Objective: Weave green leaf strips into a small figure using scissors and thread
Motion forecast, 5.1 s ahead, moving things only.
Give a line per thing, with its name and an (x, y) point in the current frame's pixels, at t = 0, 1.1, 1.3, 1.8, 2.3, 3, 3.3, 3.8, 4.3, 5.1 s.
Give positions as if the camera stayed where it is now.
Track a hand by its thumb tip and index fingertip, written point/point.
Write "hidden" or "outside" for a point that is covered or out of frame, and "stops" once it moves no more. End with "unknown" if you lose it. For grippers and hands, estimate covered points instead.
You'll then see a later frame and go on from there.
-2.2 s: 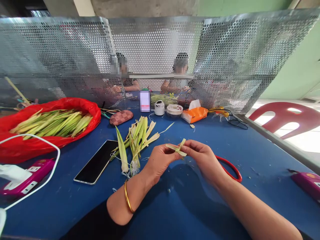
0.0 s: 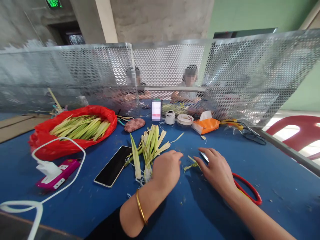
left hand: (177, 160)/(183, 155) (153, 140)/(152, 140) (143, 139)/(143, 141) (141, 131)/(142, 134) (143, 118)/(144, 119) (128, 113)/(125, 111) (130, 119)/(128, 117) (135, 121)/(132, 115) (145, 137)/(140, 142) (145, 139)/(140, 142)
right hand: (196, 156)/(197, 150) (187, 165)/(185, 165) (186, 166)/(184, 165) (185, 167)/(183, 166) (185, 168)/(182, 168) stops

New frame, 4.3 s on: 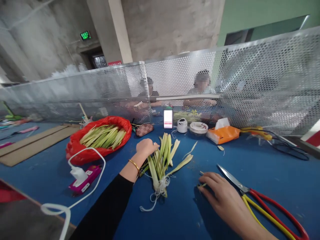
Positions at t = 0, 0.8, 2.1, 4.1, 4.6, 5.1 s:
tangle of white thread: (162, 186) (162, 186) (182, 166) (255, 143) stops
bunch of green husk leaves: (160, 159) (161, 154) stops
narrow pale husk leaf: (181, 165) (181, 165) hidden (177, 157) (191, 149) (201, 156)
left hand: (158, 146)/(153, 150) (159, 149)/(153, 152) (182, 174)/(182, 179) (175, 173)/(174, 171) (187, 163)/(185, 165) (197, 170)/(194, 169)
right hand: (201, 185)/(198, 184) (201, 185)/(198, 183) (199, 181)/(192, 168) outside/(229, 222) unknown

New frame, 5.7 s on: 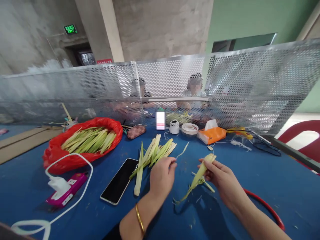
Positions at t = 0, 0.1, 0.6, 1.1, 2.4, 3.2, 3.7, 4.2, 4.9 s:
narrow pale husk leaf: (198, 176) (196, 177) (185, 163) stops
wide pale husk leaf: hidden hidden (167, 153) (186, 156) (177, 184) (177, 181) (179, 180) (178, 179) (186, 178)
left hand: (174, 164)/(178, 162) (165, 158)/(169, 159) (161, 156)/(160, 157) (172, 159)/(174, 164) (185, 166)/(190, 175) (183, 165)/(186, 175) (183, 166)/(184, 175) (181, 163)/(182, 171) (188, 173)/(191, 175)
right hand: (202, 161)/(199, 162) (198, 162)/(195, 164) (191, 169)/(190, 158) (192, 166)/(190, 165) (193, 171)/(193, 167) (195, 174)/(189, 174) (196, 175)/(189, 173) (198, 173)/(194, 176) (187, 174)/(188, 177)

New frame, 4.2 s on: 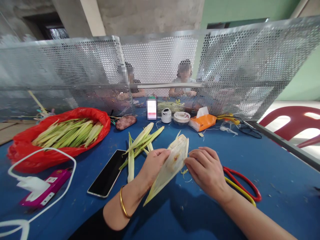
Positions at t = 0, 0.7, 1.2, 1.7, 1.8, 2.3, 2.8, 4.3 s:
red and yellow scissors: (226, 173) (226, 173) (226, 173) (226, 173) (226, 173) (226, 173) (226, 173) (255, 186)
wide pale husk leaf: (170, 167) (177, 165) (178, 168) (176, 169) (176, 170) (156, 144) (159, 158) (159, 158)
pale green husk strip: hidden hidden hidden hidden hidden (210, 175) (190, 162) (186, 161)
left hand: (172, 151)/(173, 160) (179, 161)/(182, 162) (180, 161)/(180, 161) (181, 159)/(179, 162) (179, 159)/(176, 161) (158, 144)/(156, 146) (191, 160)/(189, 163) (187, 162)/(185, 166)
right hand: (189, 160)/(185, 163) (178, 162)/(179, 165) (178, 164)/(176, 161) (180, 160)/(179, 166) (180, 162)/(179, 166) (205, 154)/(206, 161) (191, 156)/(190, 160) (247, 196)/(237, 173)

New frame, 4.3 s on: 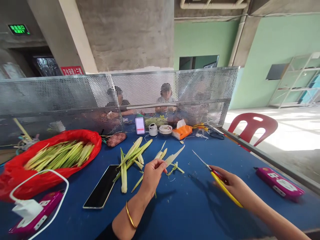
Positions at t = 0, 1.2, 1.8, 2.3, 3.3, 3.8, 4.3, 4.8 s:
red and yellow scissors: (212, 171) (225, 176) (221, 171) (218, 163) (218, 164) (218, 171) (209, 169) (213, 154)
pale green husk strip: (167, 162) (197, 163) (192, 163) (176, 169) (183, 168) (179, 165) (182, 168) (168, 163)
left hand: (168, 162)/(167, 167) (198, 162)/(197, 167) (195, 161)/(193, 164) (172, 159)/(172, 159) (182, 168)/(182, 175) (180, 162)/(181, 169) (184, 167)/(183, 174) (171, 156)/(173, 161)
right hand: (212, 182)/(207, 168) (221, 185)/(211, 177) (214, 177)/(212, 175) (215, 166)/(215, 165) (232, 176)/(225, 165) (218, 189)/(212, 174) (203, 178)/(202, 172) (214, 162)/(213, 162)

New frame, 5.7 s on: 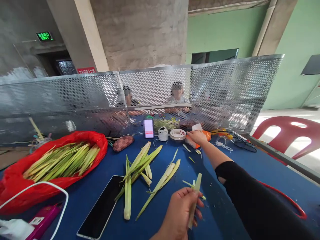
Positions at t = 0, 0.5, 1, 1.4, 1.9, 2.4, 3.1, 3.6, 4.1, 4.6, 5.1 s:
pale green husk strip: (195, 199) (195, 199) (196, 200) (185, 184) (201, 193) (198, 182) (197, 187) (196, 191) (202, 184) hidden hidden
white tissue sheet: (197, 127) (197, 125) (197, 122) (190, 132) (211, 206) (223, 183) (200, 168) (223, 224) (243, 209) (200, 176) (198, 177)
left hand: (202, 187)/(201, 196) (200, 190)/(200, 195) (203, 190)/(201, 197) (190, 180)/(191, 183) (205, 194)/(204, 197) (194, 184)/(197, 195) (201, 200)/(203, 201) (206, 193)/(200, 199) (199, 188)/(193, 193) (194, 187)/(195, 186) (185, 181)/(196, 184)
right hand: (189, 133)/(191, 130) (194, 121)/(196, 119) (202, 114)/(203, 110) (197, 130)/(191, 128) (200, 182)/(208, 190) (227, 155)/(227, 167) (192, 208)/(183, 188) (197, 190)/(207, 201) (211, 177)/(223, 186) (198, 196)/(187, 179) (201, 200)/(191, 197)

